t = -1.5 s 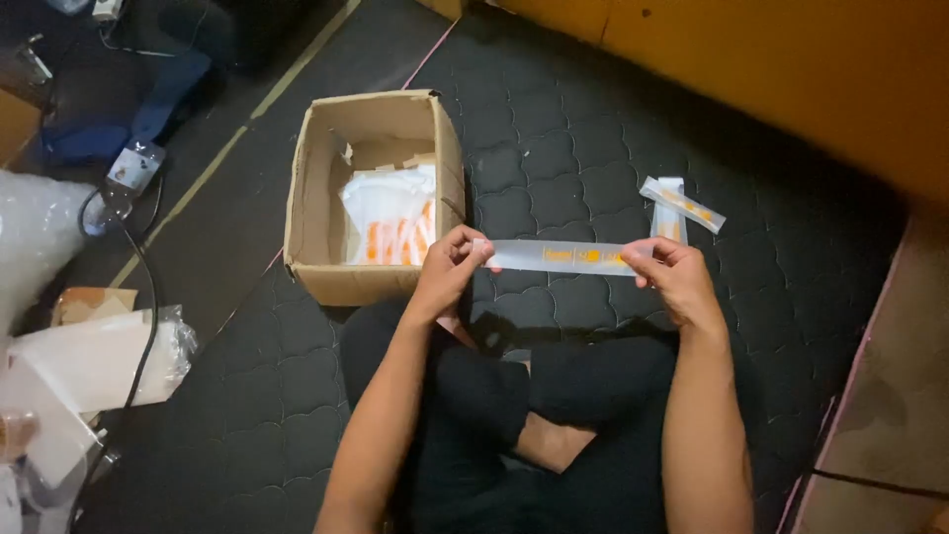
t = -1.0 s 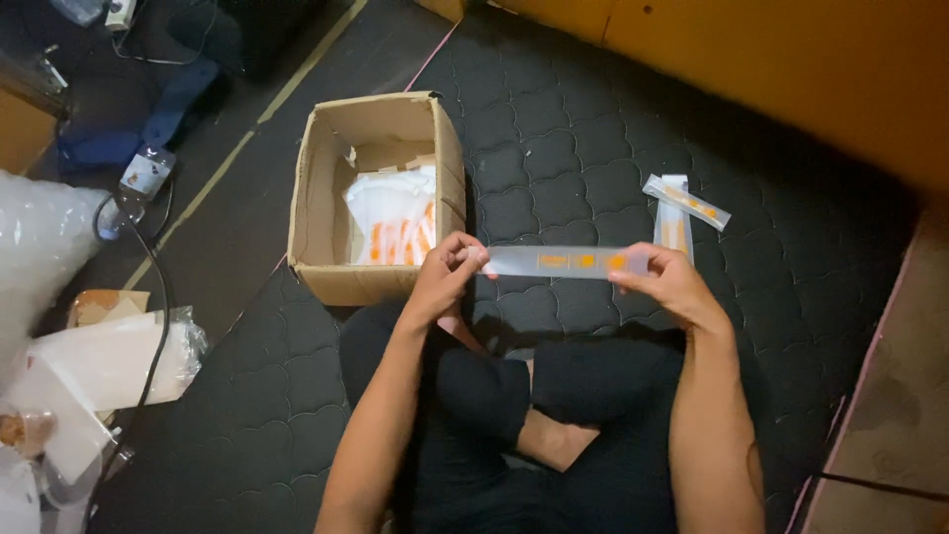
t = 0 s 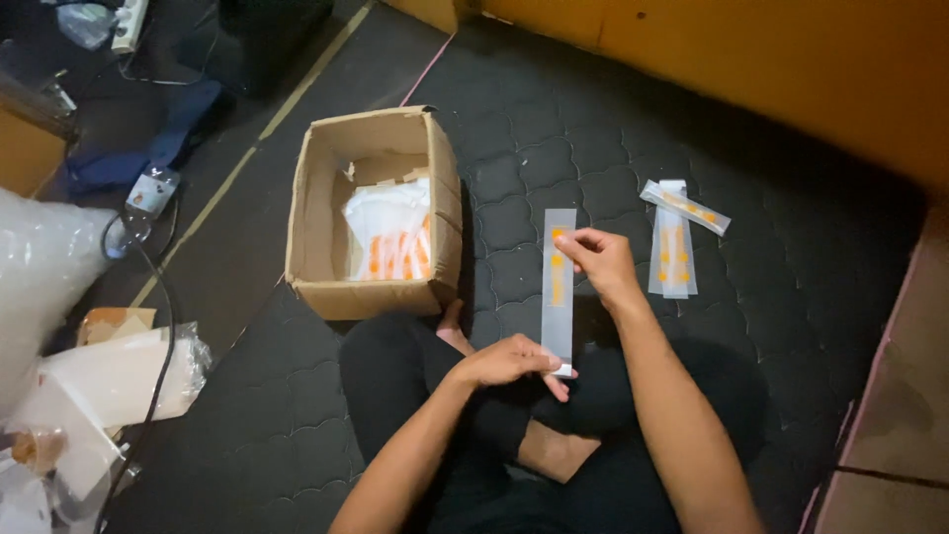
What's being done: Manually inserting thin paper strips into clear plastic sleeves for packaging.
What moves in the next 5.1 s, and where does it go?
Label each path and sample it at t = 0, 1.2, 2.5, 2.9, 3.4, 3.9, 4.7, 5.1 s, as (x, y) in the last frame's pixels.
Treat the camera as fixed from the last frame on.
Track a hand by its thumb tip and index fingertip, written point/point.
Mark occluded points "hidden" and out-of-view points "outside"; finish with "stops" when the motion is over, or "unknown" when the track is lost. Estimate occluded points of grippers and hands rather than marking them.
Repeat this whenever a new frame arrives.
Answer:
clear plastic sleeve with orange print: (559, 292) (558, 295) (567, 235) (561, 241) (572, 245) (561, 235) (581, 267) (570, 278)
left hand: (560, 359)/(568, 384) (560, 342)/(549, 307) (492, 236)/(487, 234) (485, 241)/(482, 241) (499, 249)/(498, 248) (485, 243)/(483, 242) (561, 351)/(570, 338) (567, 343)/(578, 353)
right hand: (556, 239)/(560, 240) (555, 245)/(556, 248) (625, 239)/(625, 232) (615, 241)/(617, 238) (570, 243)/(566, 247) (618, 223)/(613, 233) (584, 233)/(582, 236) (566, 242)/(564, 249)

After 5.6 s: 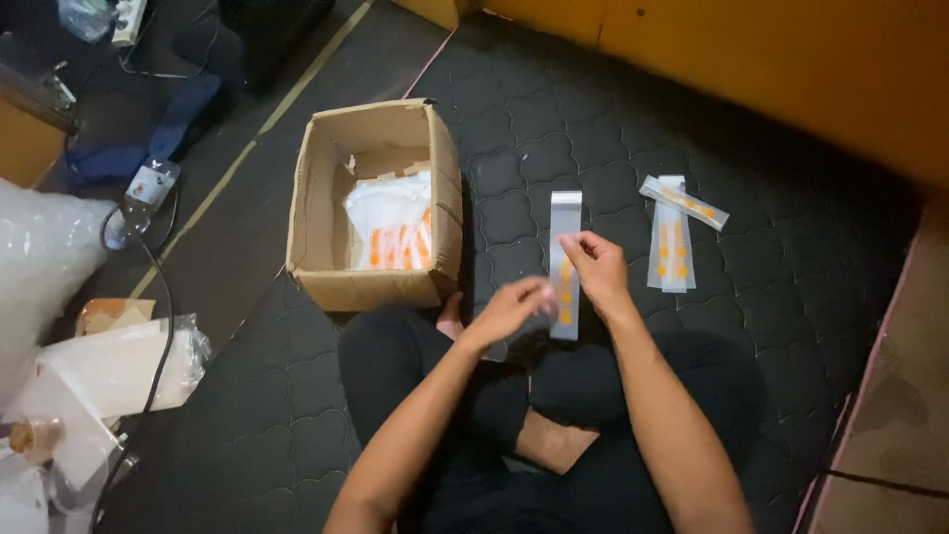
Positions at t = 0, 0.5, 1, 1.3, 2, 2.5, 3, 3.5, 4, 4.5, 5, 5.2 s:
clear plastic sleeve with orange print: (565, 267) (558, 256) (541, 221) (542, 224) (531, 237) (533, 245) (551, 257) (539, 245) (523, 231) (528, 244) stops
left hand: (553, 291)/(561, 287) (555, 217)/(556, 218) (539, 176)/(540, 175) (539, 179)/(543, 183) (539, 197)/(538, 194) (529, 212)/(521, 168) (546, 215)/(541, 185) (539, 202)/(541, 187) (472, 201)/(463, 201) (463, 245)/(460, 242) (460, 250)/(461, 222) (459, 248)/(461, 221)
right hand: (562, 238)/(561, 247) (555, 245)/(555, 250) (531, 274)/(536, 276) (531, 276)/(537, 276) (527, 294)/(529, 291) (533, 303)/(540, 288) (539, 271)/(539, 268) (527, 309)/(525, 302) (576, 272)/(573, 275) (591, 244)/(592, 246) stops

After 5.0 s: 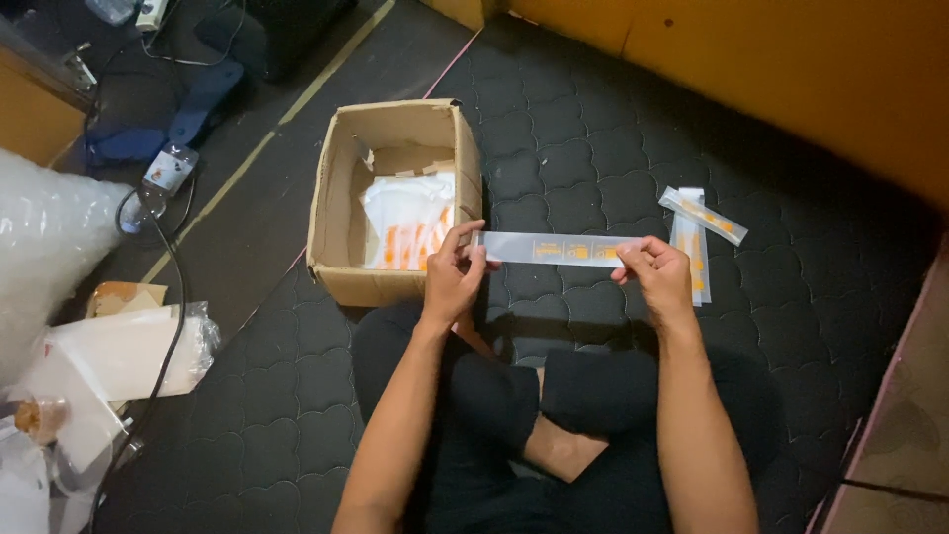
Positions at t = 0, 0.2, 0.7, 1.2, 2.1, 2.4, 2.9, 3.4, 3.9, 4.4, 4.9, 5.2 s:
clear plastic sleeve with orange print: (560, 249) (559, 249) (557, 250) (554, 259) (577, 326) (575, 326) (576, 326) (573, 318) (569, 273) (571, 238) (597, 246) (599, 252)
left hand: (485, 250)/(487, 221) (484, 247)/(487, 221) (483, 250)/(485, 225) (495, 290)/(488, 277) (586, 396)/(601, 389) (586, 395)/(599, 389) (585, 395)/(595, 387) (572, 284)/(568, 273) (567, 209)/(565, 213) (521, 187)/(512, 190) (524, 242)/(518, 241) (522, 250)/(519, 249)
right hand: (618, 247)/(619, 252) (619, 247)/(619, 253) (618, 247)/(619, 252) (612, 242)/(615, 246) (578, 255)/(578, 251) (577, 253)/(579, 250) (576, 254)/(578, 251) (566, 258)/(572, 250) (558, 288)/(572, 237) (606, 283)/(603, 281) (658, 254)/(659, 266) (627, 256)/(627, 262)

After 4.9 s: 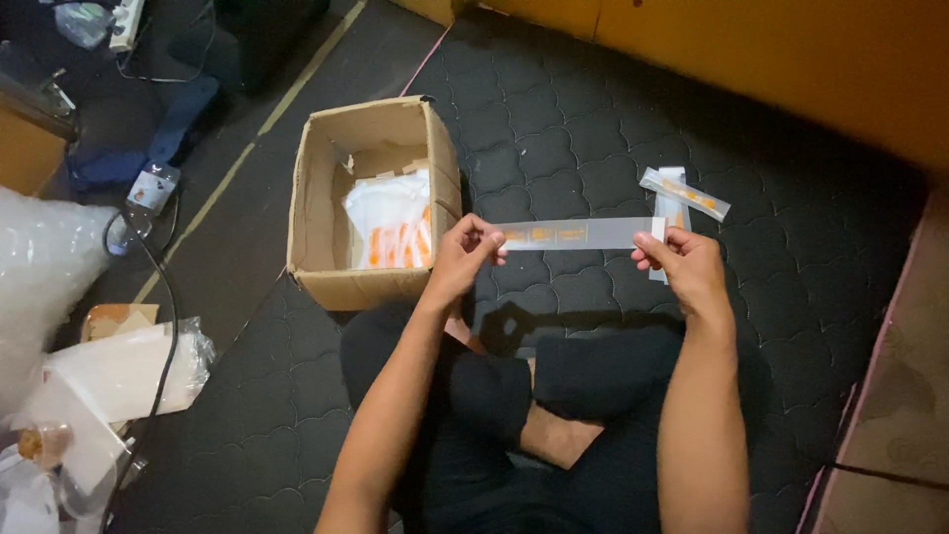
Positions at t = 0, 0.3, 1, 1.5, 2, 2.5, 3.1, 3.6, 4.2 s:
clear plastic sleeve with orange print: (575, 233) (578, 239) (566, 234) (575, 238) (558, 258) (556, 270) (556, 260) (559, 264) (570, 271)
left hand: (502, 235)/(497, 235) (501, 243)/(499, 242) (493, 240)/(490, 239) (507, 268)/(503, 261) (552, 339)/(560, 327) (557, 344)/(566, 337) (553, 342)/(537, 287) (556, 358)/(565, 326) (542, 338)/(542, 342)
right hand: (636, 236)/(638, 248) (606, 241)/(608, 247) (606, 232)/(600, 244) (619, 220)/(619, 231) (565, 206)/(571, 207) (559, 218)/(568, 218) (569, 211)/(577, 222) (576, 211)/(577, 222) (592, 217)/(577, 218)

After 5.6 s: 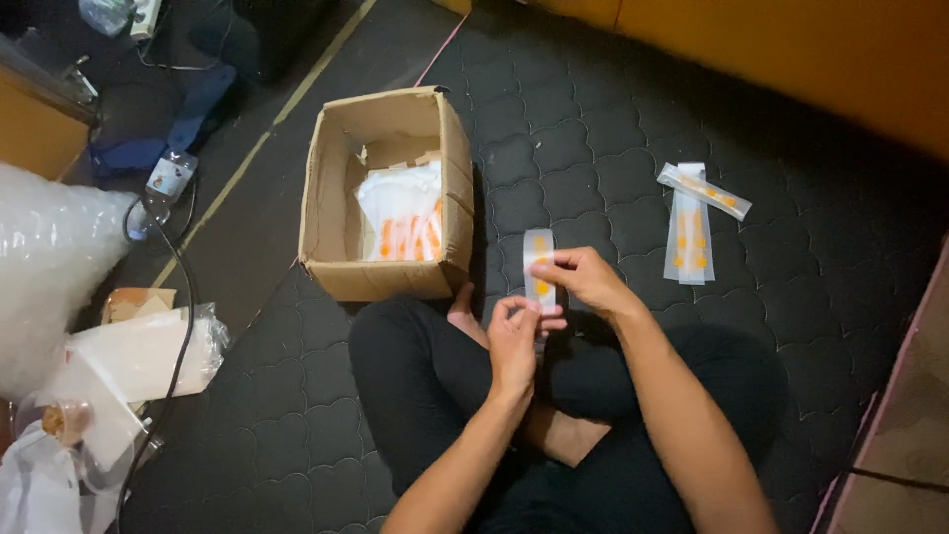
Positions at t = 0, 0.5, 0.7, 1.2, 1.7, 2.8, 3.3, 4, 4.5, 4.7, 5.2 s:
clear plastic sleeve with orange print: (540, 260) (556, 295) (560, 295) (581, 264) (644, 215) (690, 219) (686, 226) (687, 230) (682, 222) stops
left hand: (536, 305)/(529, 300) (553, 367)/(549, 372) (558, 369)/(555, 372) (580, 296)/(573, 282) (651, 253)/(646, 209) (683, 244)/(654, 215) (680, 245)/(663, 214) (691, 264)/(667, 238) (724, 257)/(668, 226) (712, 271)/(671, 225) (714, 279)/(679, 229)
right hand: (528, 270)/(527, 273) (551, 253)/(546, 254) (552, 253)/(548, 258) (578, 226)/(576, 230) (698, 213)/(721, 186) (709, 221)/(721, 213) (698, 230)/(707, 229) (708, 224)/(715, 220) (713, 216)/(723, 203) (715, 208)/(723, 197) (705, 216)/(720, 190)

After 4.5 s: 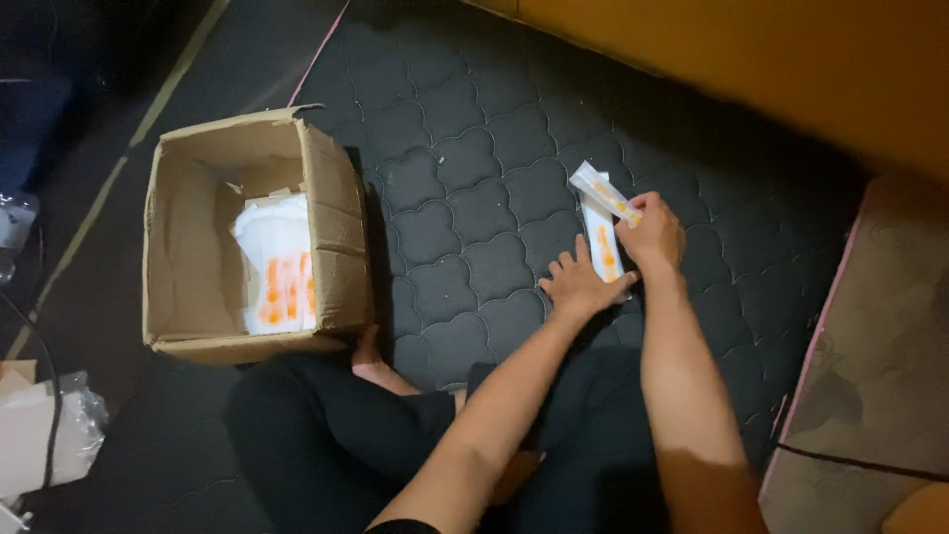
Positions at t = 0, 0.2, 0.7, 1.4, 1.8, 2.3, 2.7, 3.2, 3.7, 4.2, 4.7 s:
clear plastic sleeve with orange print: hidden hidden hidden hidden hidden hidden hidden (306, 236) (267, 277) (308, 256) (384, 269)
left hand: (634, 275)/(580, 238) (626, 283)/(583, 236) (628, 293)/(590, 240) (257, 235)/(250, 220) (302, 255)/(277, 231) (300, 255)/(288, 229) (286, 251)/(280, 235) (281, 233)/(274, 223) (253, 225)/(257, 222) (251, 230)/(203, 219) (317, 267)/(290, 230)
right hand: (624, 223)/(633, 209) (625, 216)/(632, 203) (617, 222)/(631, 193) (365, 166)/(356, 151) (318, 254)/(326, 243) (331, 269)/(337, 255) (311, 255)/(323, 237) (309, 263)/(319, 247) (231, 263)/(240, 274) (334, 287)/(340, 272) (452, 288)/(459, 270)

